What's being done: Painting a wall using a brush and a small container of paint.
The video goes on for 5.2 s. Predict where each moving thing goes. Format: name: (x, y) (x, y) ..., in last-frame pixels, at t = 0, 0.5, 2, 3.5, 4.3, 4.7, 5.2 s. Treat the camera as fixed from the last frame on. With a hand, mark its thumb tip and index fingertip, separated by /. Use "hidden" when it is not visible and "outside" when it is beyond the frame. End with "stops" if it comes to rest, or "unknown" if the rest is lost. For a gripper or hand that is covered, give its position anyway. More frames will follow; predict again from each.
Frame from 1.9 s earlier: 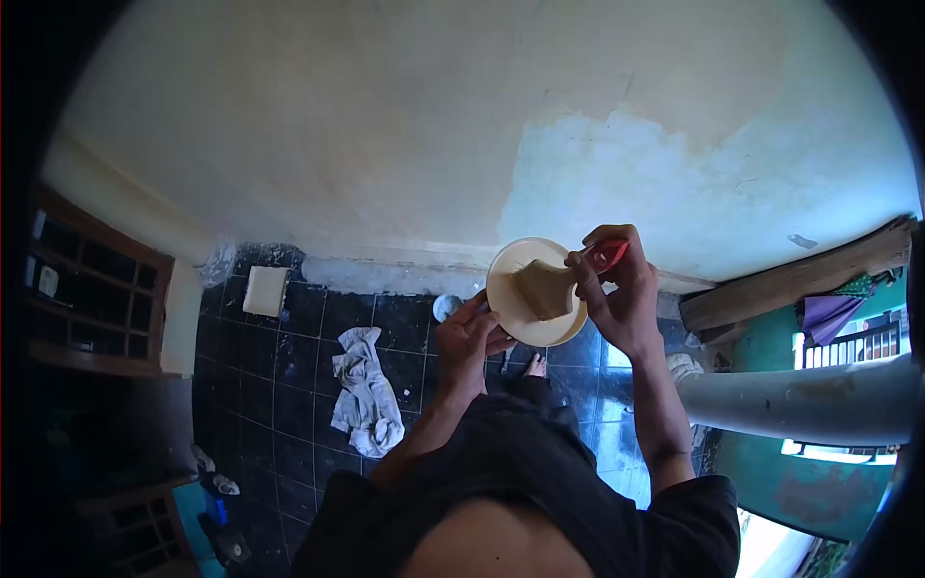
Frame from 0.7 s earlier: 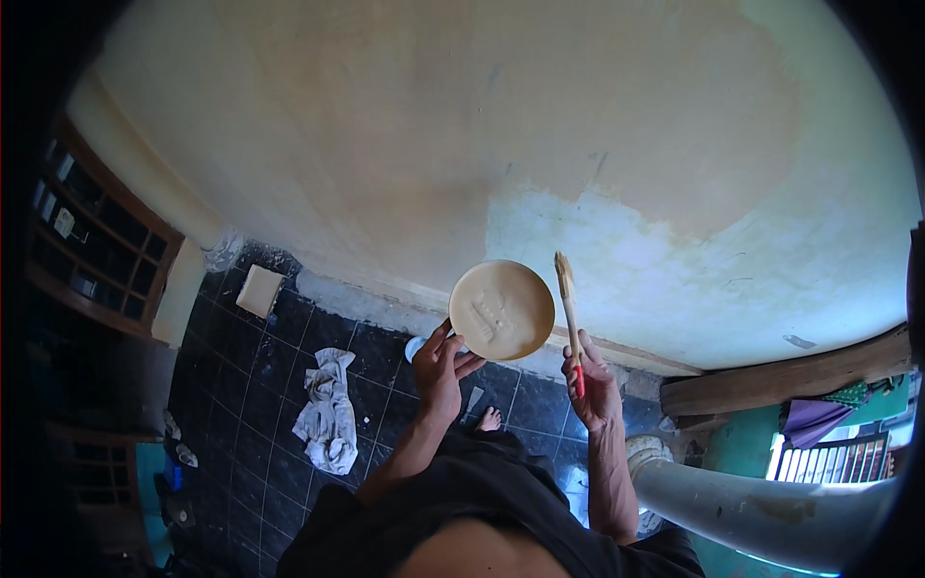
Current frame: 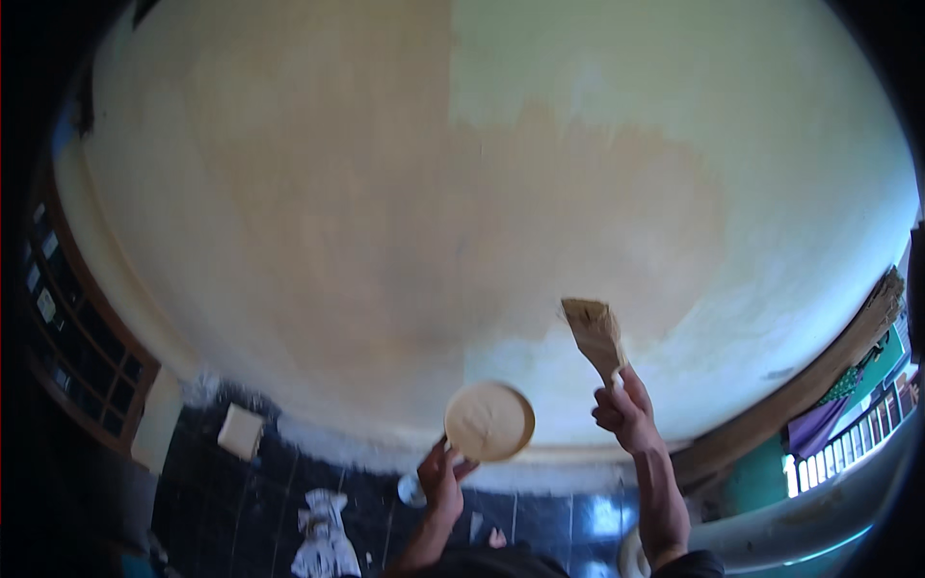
small round paint container: (488, 420) (435, 391) (408, 380) (424, 376) (397, 383) (404, 380) (396, 379)
paintbrush with red-tipped handle: (604, 351) outside hidden outside outside outside outside
left hand: (454, 449)/(450, 433) (395, 411)/(401, 400) (372, 401)/(375, 390) (393, 398)/(395, 387) (365, 409)/(365, 398) stops
right hand: (613, 382)/(604, 367) outside unknown

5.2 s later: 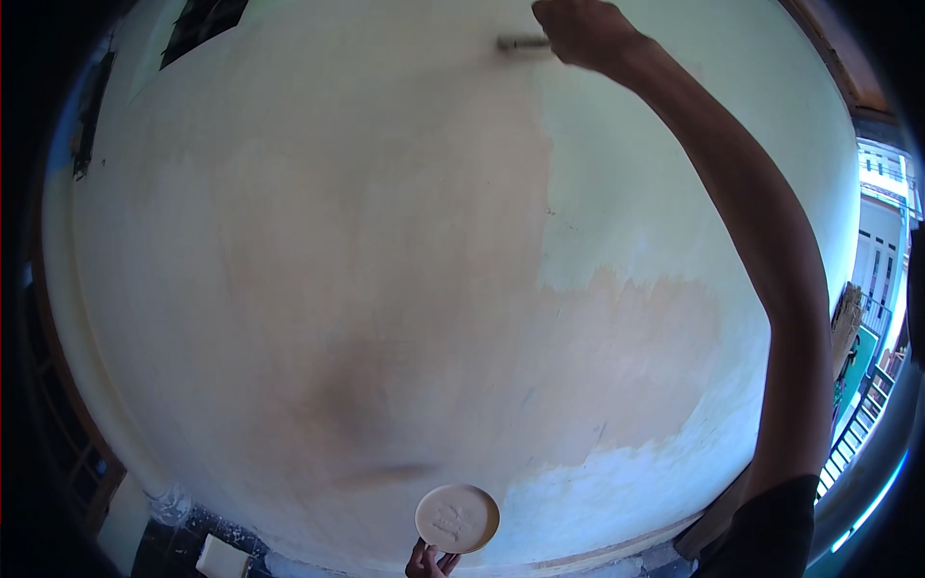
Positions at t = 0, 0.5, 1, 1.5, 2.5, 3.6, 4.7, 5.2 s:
small round paint container: (457, 519) (456, 522) (459, 519) (463, 517) (471, 514) (478, 508) (497, 504) (506, 505)
paintbrush with red-tipped handle: (539, 43) (537, 108) (515, 160) (491, 153) (641, 32) (620, 47) (722, 126) (759, 94)
left hand: (428, 546)/(424, 535) (429, 549)/(423, 537) (433, 548)/(427, 536) (436, 545)/(431, 532) (440, 541)/(435, 529) (452, 535)/(447, 523) (469, 528)/(463, 518) (466, 529)/(461, 521)
right hand: (563, 36)/(567, 33) (568, 79)/(568, 77) (545, 121)/(550, 127) (502, 116)/(521, 104) (671, 36)/(674, 40) (677, 61)/(675, 58) (748, 122)/(747, 120) (747, 95)/(753, 93)

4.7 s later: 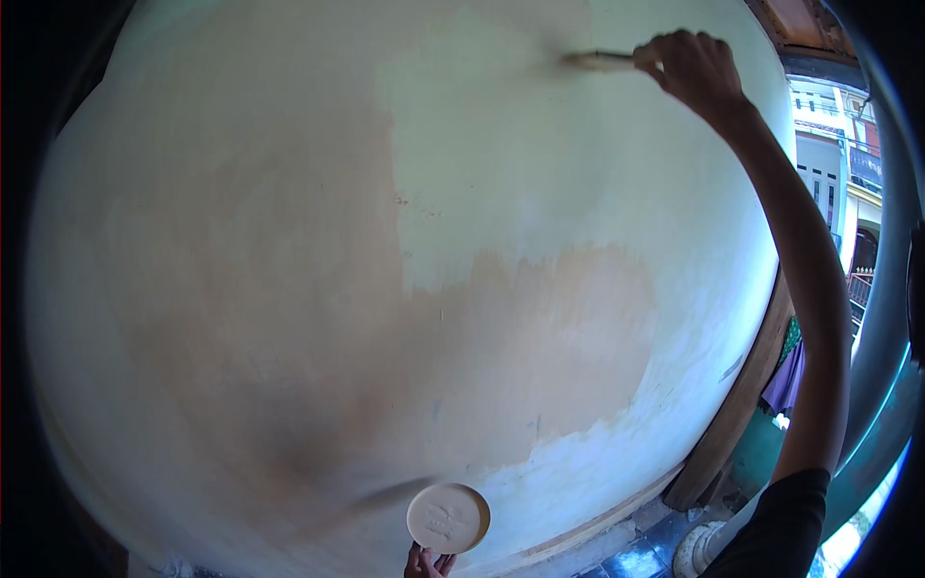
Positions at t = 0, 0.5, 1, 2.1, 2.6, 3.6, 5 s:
small round paint container: (448, 519) (458, 518) (457, 514) (450, 523) (484, 533) (494, 553) (469, 538)
paintbrush with red-tipped handle: (617, 61) (660, 17) hidden (613, 58) (558, 465) (526, 536) (646, 115)
left hand: (423, 549)/(418, 538) (421, 550)/(418, 541) (425, 548)/(419, 537) (418, 553)/(413, 543) (453, 565)/(446, 549) (462, 576)/(457, 560) (436, 563)/(432, 552)
right hand: (649, 50)/(649, 48) (645, 20)/(652, 17) (624, 8)/(630, 3) (641, 74)/(643, 75) (588, 460)/(585, 450) (548, 520)/(551, 518) (678, 133)/(675, 133)

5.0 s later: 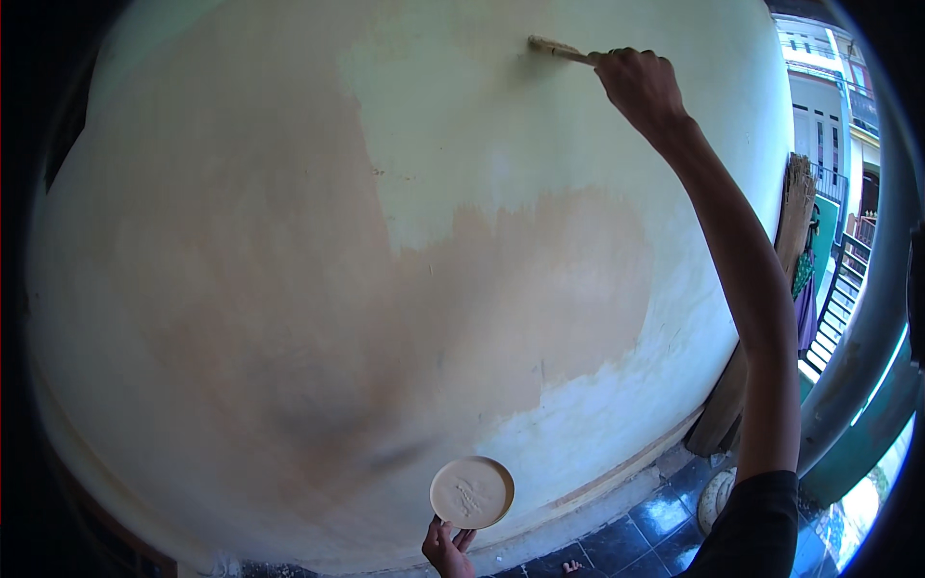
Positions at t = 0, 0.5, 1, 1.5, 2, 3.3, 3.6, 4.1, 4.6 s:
small round paint container: (471, 493) (468, 490) (470, 485) (468, 488) (472, 487) (463, 478) (463, 469) (476, 472) (458, 477)
paintbrush with red-tipped handle: (572, 53) (561, 71) (548, 90) (556, 242) (560, 144) (548, 59) outside outside outside
left hand: (441, 522)/(439, 512) (438, 523)/(434, 513) (442, 516)/(438, 505) (443, 517)/(442, 508) (447, 518)/(445, 509) (439, 510)/(436, 500) (440, 502)/(437, 493) (448, 500)/(447, 491) (437, 509)/(434, 499)
right hand: (609, 66)/(606, 67) outside (579, 80)/(576, 67) (590, 241)/(590, 238) (591, 171)/(586, 159) (590, 64)/(582, 57) outside outside outside

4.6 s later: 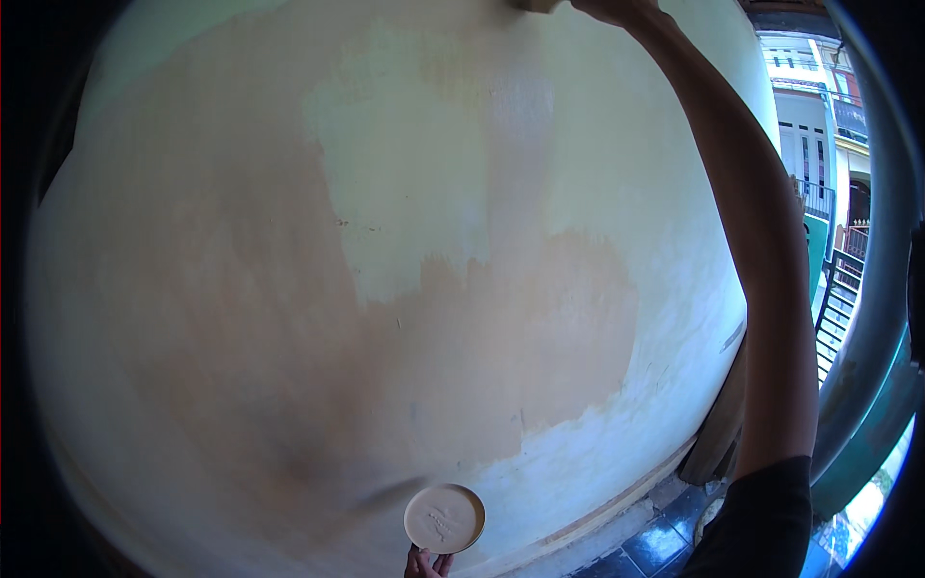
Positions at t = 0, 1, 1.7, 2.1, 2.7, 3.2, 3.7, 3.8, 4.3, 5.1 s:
small round paint container: (444, 519) (453, 512) (443, 521) (438, 528) (445, 527) (447, 522) (461, 530) (464, 531) (467, 536) (472, 536)
paintbrush with red-tipped handle: (549, 4) (585, 127) (588, 278) (490, 238) (516, 256) (542, 128) (507, 487) (494, 504) (469, 514) (474, 516)
left hand: (421, 550)/(419, 539) (428, 543)/(427, 532) (418, 550)/(418, 539) (414, 557)/(412, 547) (420, 555)/(419, 544) (421, 553)/(419, 540) (432, 558)/(429, 542) (434, 555)/(433, 541) (438, 560)/(435, 545) (444, 560)/(441, 544)
right hand: outside (613, 132)/(611, 126) (616, 284)/(607, 277) (508, 268)/(519, 275) (550, 284)/(535, 262) (581, 144)/(566, 123) (532, 477)/(529, 468) (515, 483)/(514, 476) (487, 502)/(483, 493) (491, 506)/(486, 498)

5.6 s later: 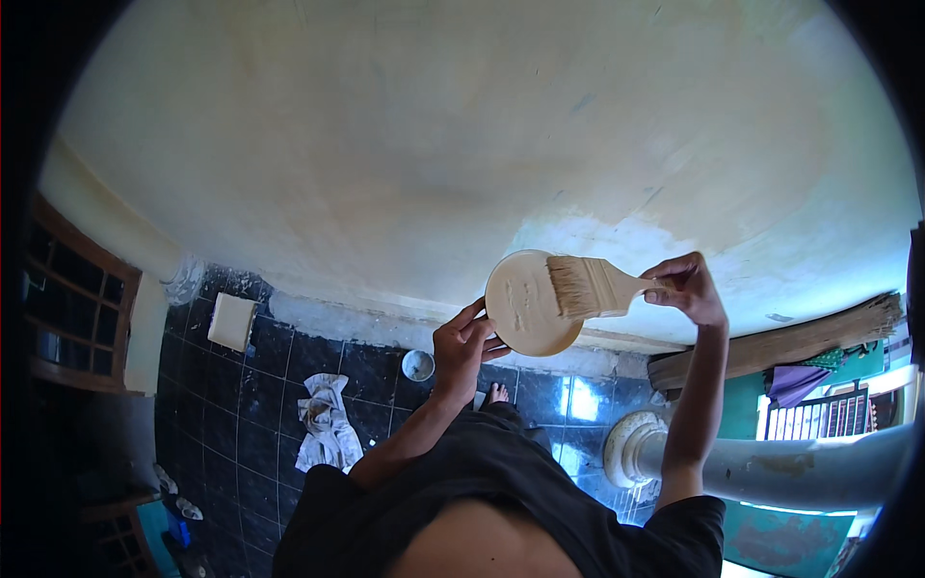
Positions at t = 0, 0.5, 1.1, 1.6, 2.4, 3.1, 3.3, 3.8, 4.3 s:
small round paint container: (535, 303) (533, 290) (527, 290) (520, 284) stops
paintbrush with red-tipped handle: (610, 288) (618, 269) hidden hidden hidden hidden (785, 61) (802, 63) (834, 61)
left hand: (491, 323)/(490, 297) (488, 313)/(487, 288) (480, 312)/(481, 289) (474, 308)/(473, 287) stops

